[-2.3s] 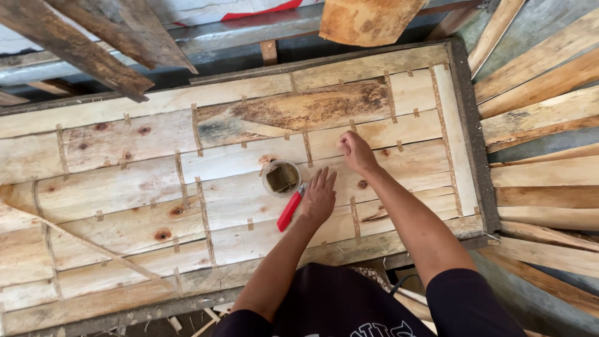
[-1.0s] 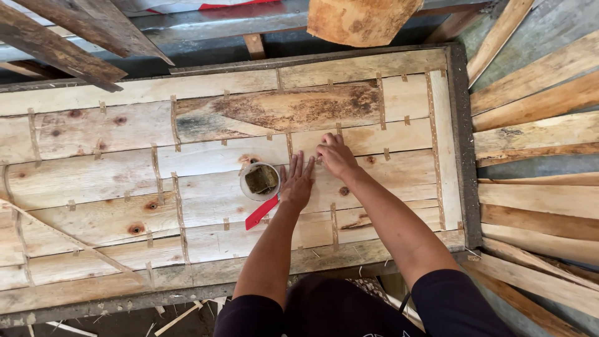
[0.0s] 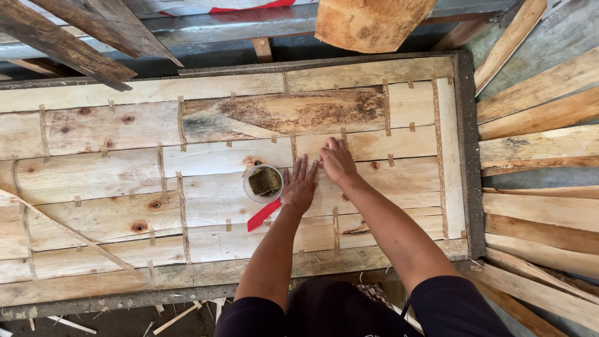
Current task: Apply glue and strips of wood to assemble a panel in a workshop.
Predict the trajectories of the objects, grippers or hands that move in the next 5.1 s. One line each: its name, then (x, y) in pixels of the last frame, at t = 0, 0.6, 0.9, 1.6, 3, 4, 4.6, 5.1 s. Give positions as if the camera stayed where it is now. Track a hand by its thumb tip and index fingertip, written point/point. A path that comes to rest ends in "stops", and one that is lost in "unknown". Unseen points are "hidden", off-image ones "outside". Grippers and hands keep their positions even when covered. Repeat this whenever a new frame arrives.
left hand: (316, 184)/(316, 160) (314, 184)/(315, 159) (315, 183)/(315, 158) (315, 184)/(307, 157) (314, 185)/(309, 159) (322, 202)/(316, 180) (237, 227)/(237, 225) (130, 258)/(124, 258)
right hand: (321, 164)/(324, 159) (321, 160)/(327, 152) (319, 166)/(327, 156) (317, 162)/(328, 153) (321, 164)/(326, 149) (327, 163)/(327, 153) (312, 171)/(313, 161) (165, 238)/(171, 233)

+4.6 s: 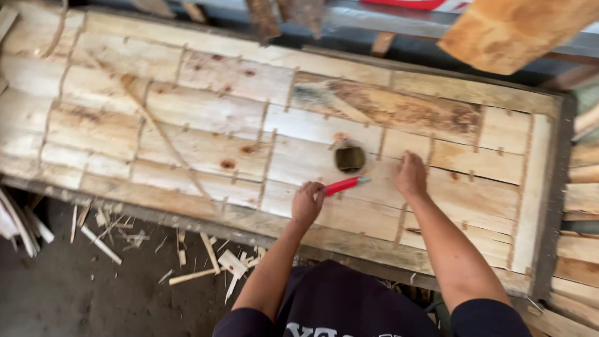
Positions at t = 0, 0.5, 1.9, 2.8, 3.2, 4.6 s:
long strip of brown paper tape: (154, 126) (154, 126) (147, 119) (180, 116) (231, 96) (202, 101)
left hand: (325, 189)/(324, 188) (222, 187)/(217, 186) (232, 191)/(226, 192) (320, 194)/(323, 189) (346, 202)/(345, 200) (340, 194)/(338, 196)
right hand: (397, 168)/(401, 159) (263, 177)/(267, 176) (249, 194)/(251, 187) (356, 204)/(357, 200) (352, 201)/(353, 196) (344, 195)/(347, 199)

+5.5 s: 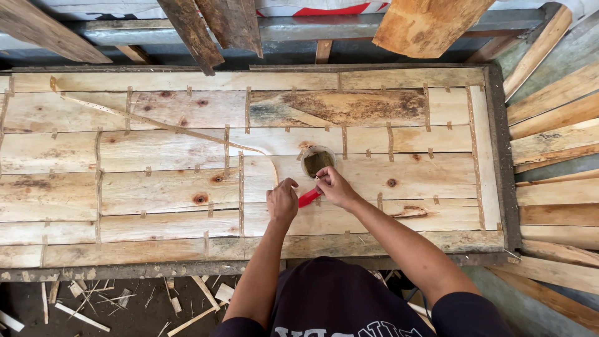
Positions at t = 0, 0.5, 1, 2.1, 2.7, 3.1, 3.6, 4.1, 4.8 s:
short piece of brown paper tape: hidden hidden (307, 176) (302, 166) (308, 164) (306, 162) (305, 163) (303, 169) (341, 156)
left hand: (291, 187)/(295, 187) (298, 188)/(304, 186) (306, 179)/(303, 184) (296, 173)/(297, 179) (305, 169)/(299, 167) (306, 169)/(298, 168) (304, 169)/(299, 168) (301, 172)/(297, 171) (340, 167)/(336, 160)
right hand: (318, 181)/(318, 176) (315, 180)/(317, 175) (311, 181)/(318, 180) (325, 170)/(328, 154) (311, 166)/(324, 146) (305, 167)/(321, 149) (306, 168)/(322, 151) (307, 162)/(324, 155) (357, 145)/(351, 146)

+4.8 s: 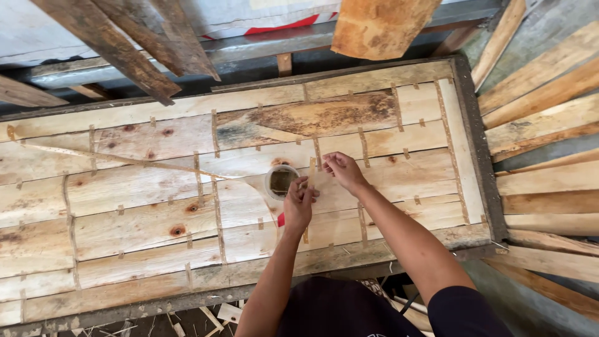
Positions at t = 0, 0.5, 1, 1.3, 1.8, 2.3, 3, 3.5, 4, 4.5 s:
short piece of brown paper tape: (312, 174) (337, 180) (348, 185) (347, 177) (342, 174) (343, 170) (345, 179) (345, 174) stops
left hand: (311, 186)/(307, 179) (338, 187)/(332, 181) (339, 164)/(333, 155) (334, 141)/(328, 122) (334, 137)/(329, 118) (333, 136)/(328, 118) (334, 140)/(330, 118) (326, 136)/(326, 115) stops
right hand: (327, 158)/(323, 159) (339, 163)/(339, 164) (350, 149)/(352, 147) (346, 140)/(348, 139) (342, 137)/(345, 137) (346, 133)/(348, 134) (346, 144)/(348, 144) (344, 138)/(346, 138) (340, 133)/(341, 131) (338, 133)/(341, 132)

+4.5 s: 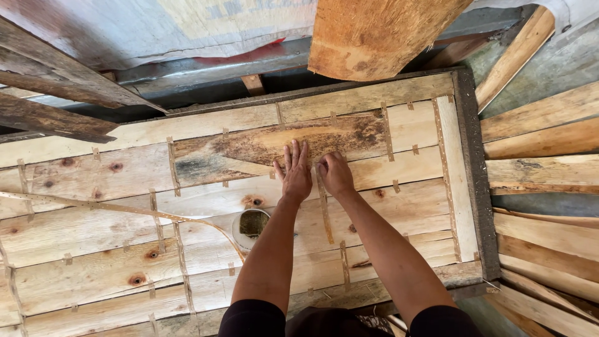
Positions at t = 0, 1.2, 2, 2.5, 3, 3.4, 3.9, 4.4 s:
short piece of brown paper tape: (325, 210) (327, 207) (326, 207) (325, 206) (325, 206) (325, 203) (324, 207) (323, 198)
left hand: (305, 169)/(304, 143) (306, 167)/(303, 142) (306, 168)/(304, 142) (306, 167)/(303, 140) (306, 165)/(304, 140) (306, 164)/(304, 139) (310, 171)/(303, 144) (332, 213)/(319, 221)
right hand: (319, 165)/(322, 163) (318, 162)/(326, 157) (316, 173)/(327, 159) (316, 167)/(327, 155) (312, 164)/(328, 157) (313, 162)/(328, 157) (316, 172)/(326, 156) (312, 172)/(325, 151)

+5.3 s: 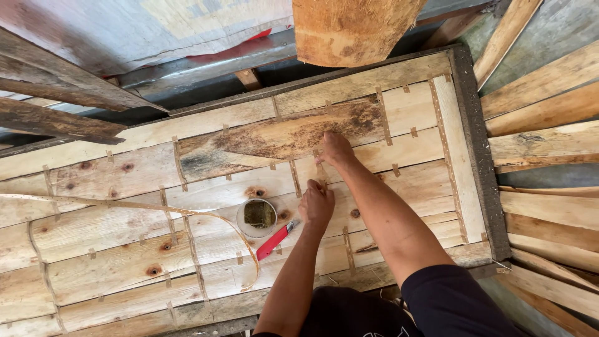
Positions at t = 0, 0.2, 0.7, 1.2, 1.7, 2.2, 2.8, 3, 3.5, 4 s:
short piece of brown paper tape: (323, 178) (325, 184) (325, 178) (325, 177) (327, 178) (325, 178) (303, 170) (302, 156) (316, 144) (316, 143)
left hand: (328, 190)/(319, 189) (331, 184)/(317, 186) (330, 183)/(330, 194) (330, 182)/(331, 193) (336, 181)/(333, 182) (335, 183)/(333, 181) (306, 181)/(307, 186) (300, 162)/(301, 166) (303, 154)/(302, 152) (303, 156)/(302, 154)
right hand: (314, 164)/(326, 144) (316, 162)/(327, 143) (316, 161)/(327, 141) (314, 162)/(327, 145) (312, 161)/(326, 143) (312, 162)/(326, 146) (311, 162)/(323, 143) (312, 162)/(322, 144) (310, 161)/(323, 147) (311, 152)/(324, 148)

